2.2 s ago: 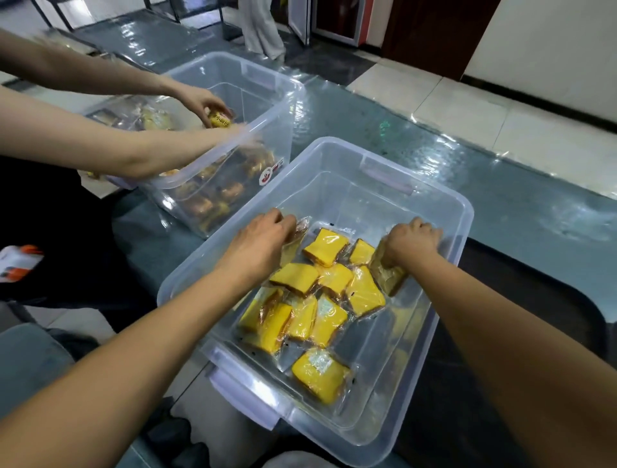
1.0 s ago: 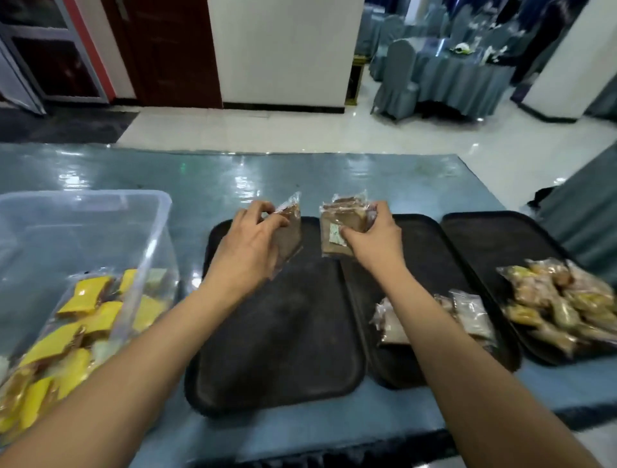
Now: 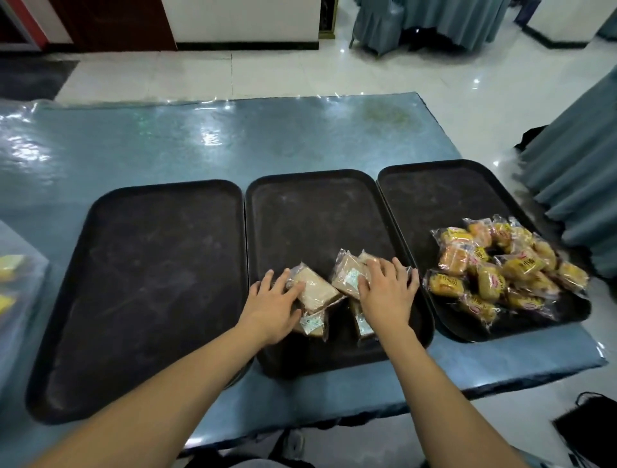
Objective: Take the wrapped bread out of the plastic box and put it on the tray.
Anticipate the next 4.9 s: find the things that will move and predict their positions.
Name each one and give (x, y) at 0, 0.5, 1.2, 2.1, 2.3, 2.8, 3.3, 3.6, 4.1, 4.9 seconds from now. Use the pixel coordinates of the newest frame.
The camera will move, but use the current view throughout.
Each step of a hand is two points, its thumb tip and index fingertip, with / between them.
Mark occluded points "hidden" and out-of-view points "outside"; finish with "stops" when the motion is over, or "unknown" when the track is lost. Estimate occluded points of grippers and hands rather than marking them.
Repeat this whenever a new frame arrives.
bunch of wrapped brown bread: (310, 289) (296, 290) (337, 283) stops
bunch of wrapped brown bread: (353, 274) (365, 270) stops
left hand: (300, 307)/(302, 278) (265, 310)/(269, 281) outside outside outside outside outside outside outside outside
right hand: (363, 277)/(369, 263) (297, 281)/(299, 257) (24, 319)/(13, 293) outside outside outside outside outside outside outside

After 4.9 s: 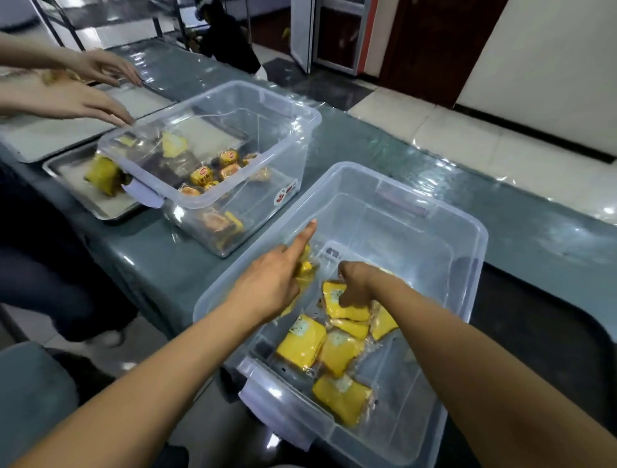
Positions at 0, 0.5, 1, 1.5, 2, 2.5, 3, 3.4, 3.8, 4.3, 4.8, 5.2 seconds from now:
wrapped yellow bread: (344, 300) (468, 227) outside outside outside outside stops
wrapped yellow bread: (351, 327) (441, 256) outside outside outside outside stops
wrapped yellow bread: hidden (440, 242) outside outside outside hidden hidden hidden hidden hidden hidden hidden
wrapped yellow bread: (303, 265) (379, 228) outside (477, 432) (464, 423) stops
wrapped yellow bread: (297, 287) (380, 253) outside (480, 453) (472, 453) (456, 452) stops
wrapped yellow bread: (302, 341) (302, 341) (302, 341) (302, 341) (302, 341) (302, 341) (302, 341) (302, 341) (290, 335) (301, 313) (306, 311) (311, 309)
wrapped yellow bread: (340, 352) (340, 352) (340, 352) (340, 352) (340, 352) (340, 352) (340, 352) (336, 358) (310, 335) (321, 306) (324, 304) (327, 303)
wrapped yellow bread: (341, 398) (341, 398) (341, 398) (341, 398) (341, 398) (341, 398) (341, 398) (341, 398) (339, 386) (341, 378) (358, 306) (361, 299)
left hand: (295, 277)/(310, 216) (370, 253)/(380, 203) (600, 363)/outside (463, 460)/(486, 439) outside/(484, 443) (522, 425)/(528, 387) (329, 313)/(357, 300) (300, 358)/(373, 350) (298, 334)/(325, 310) (302, 301)/(311, 288) (307, 293)/(315, 286) (312, 289)/(319, 284)
right hand: (342, 302)/(343, 279) (465, 229)/(497, 209) outside outside (580, 465)/(575, 442) (539, 345)/(540, 320) (404, 279)/(400, 266) (385, 293)/(386, 287) (351, 374)/(362, 359) (348, 377)/(358, 358) (370, 290)/(368, 276) (367, 294)/(374, 250)

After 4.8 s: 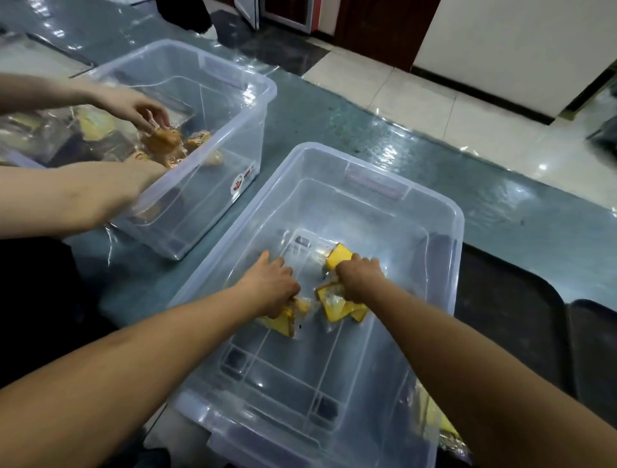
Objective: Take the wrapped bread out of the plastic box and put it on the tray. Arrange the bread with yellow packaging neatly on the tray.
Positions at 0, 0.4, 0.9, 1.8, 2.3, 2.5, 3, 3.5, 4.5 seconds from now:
wrapped yellow bread: (339, 257) (339, 257) (337, 258) (463, 148) outside outside (551, 403) (562, 414) (564, 418)
wrapped yellow bread: (357, 309) (357, 309) (361, 304) (442, 236) outside outside outside outside outside
wrapped yellow bread: (280, 321) (284, 318) (289, 316) (366, 256) (571, 340) (599, 393) (465, 448) (461, 426) (465, 375)
wrapped yellow bread: (299, 307) (303, 305) (307, 303) (373, 235) (590, 316) outside (503, 431) (483, 409) (500, 345)
wrapped yellow bread: (334, 301) (336, 291) (332, 290) (425, 187) outside (611, 368) (538, 432) (525, 433) (502, 423)
left hand: (279, 300)/(287, 290) (284, 296)/(291, 287) (293, 302)/(294, 285) (354, 251)/(348, 224) (555, 331)/(552, 295) (593, 392)/(586, 350) (478, 429)/(470, 404) (464, 400)/(446, 391) (464, 400)/(451, 362)
right hand: (346, 285)/(343, 270) (343, 288)/(346, 239) (336, 289)/(351, 252) (448, 199)/(487, 158) outside outside (571, 455)/(578, 423) (551, 441)/(542, 415) (499, 346)/(496, 329)

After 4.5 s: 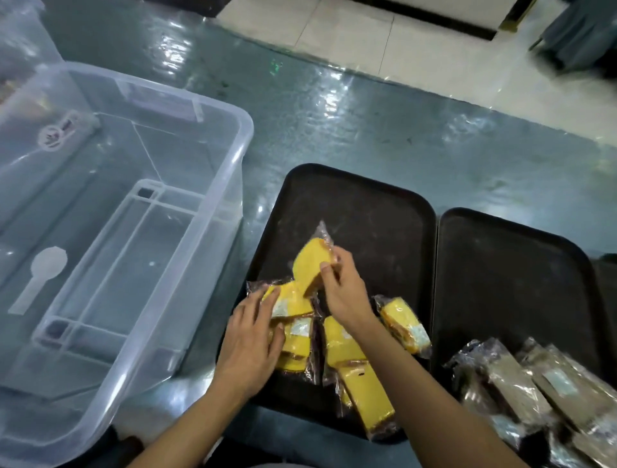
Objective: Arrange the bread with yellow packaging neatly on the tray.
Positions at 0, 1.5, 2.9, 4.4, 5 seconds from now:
wrapped yellow bread: (287, 300) hidden (325, 269) (322, 190) (323, 190)
wrapped yellow bread: (311, 263) (393, 207) stops
left hand: (280, 325)/(276, 290) (377, 239)/(380, 214) (327, 317)/(333, 285) (318, 228)/(313, 198) (334, 383)/(333, 347)
right hand: (324, 265)/(329, 249) (392, 231)/(400, 211) (351, 266)/(344, 269) (325, 224)/(329, 194) (363, 304)/(370, 306)

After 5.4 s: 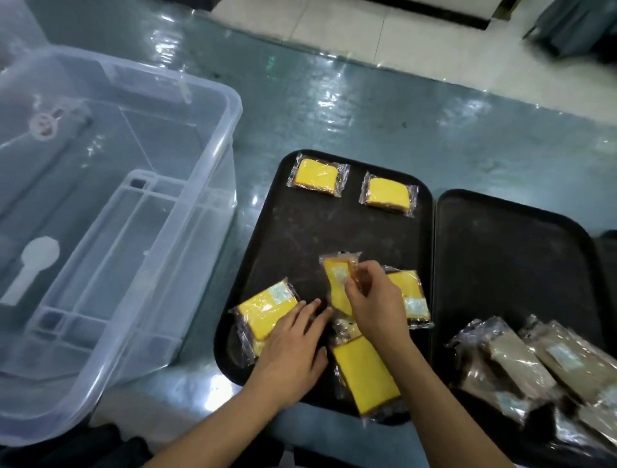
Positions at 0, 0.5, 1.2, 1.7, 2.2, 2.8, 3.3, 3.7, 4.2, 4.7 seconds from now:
wrapped yellow bread: (407, 295) (407, 295) (407, 295) (407, 295) (406, 292) (389, 264) (376, 269) (385, 250) (386, 232) (384, 236)
wrapped yellow bread: (340, 282) (306, 274) (308, 219) (307, 209) stops
left hand: (325, 347)/(329, 308) (291, 318)/(295, 290) (303, 249)/(293, 226) (300, 239)/(292, 218) (394, 304)/(405, 288) (387, 280)/(389, 255) (364, 301)/(365, 281) (373, 281)/(373, 258) (374, 263)/(376, 241) (267, 325)/(269, 300)
right hand: (347, 278)/(352, 275) (297, 317)/(298, 289) (314, 260)/(319, 230) (316, 249)/(320, 219) (424, 332)/(417, 306) (400, 289)/(396, 272) (388, 287)/(392, 266) (386, 276)/(391, 252) (386, 259)/(392, 235) (364, 285)/(370, 257)

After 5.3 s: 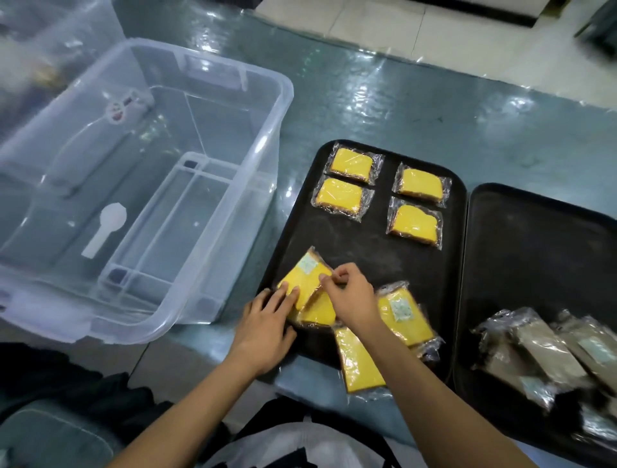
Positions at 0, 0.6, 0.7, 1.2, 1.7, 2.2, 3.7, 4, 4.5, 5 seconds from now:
wrapped yellow bread: (403, 316) (403, 316) (403, 316) (403, 316) (403, 316) (403, 316) (398, 320) (405, 308) (420, 268) (420, 265)
wrapped yellow bread: (303, 278) (315, 291) (315, 290) (315, 275) (316, 261) (324, 243) stops
left hand: (293, 326)/(296, 286) (279, 335)/(287, 299) (286, 343)/(298, 309) (309, 315)/(310, 303) (307, 301)/(312, 285) (318, 282)/(316, 253) (359, 337)/(368, 301) (373, 350)/(382, 321) (401, 304)/(398, 277) (358, 324)/(354, 299)
right hand: (322, 274)/(332, 279) (318, 337)/(306, 314) (328, 322)/(319, 312) (332, 312)/(332, 305) (339, 272)/(340, 258) (335, 277)/(344, 251) (407, 369)/(402, 346) (415, 350)/(415, 324) (422, 298)/(424, 276) (418, 301)/(421, 277)

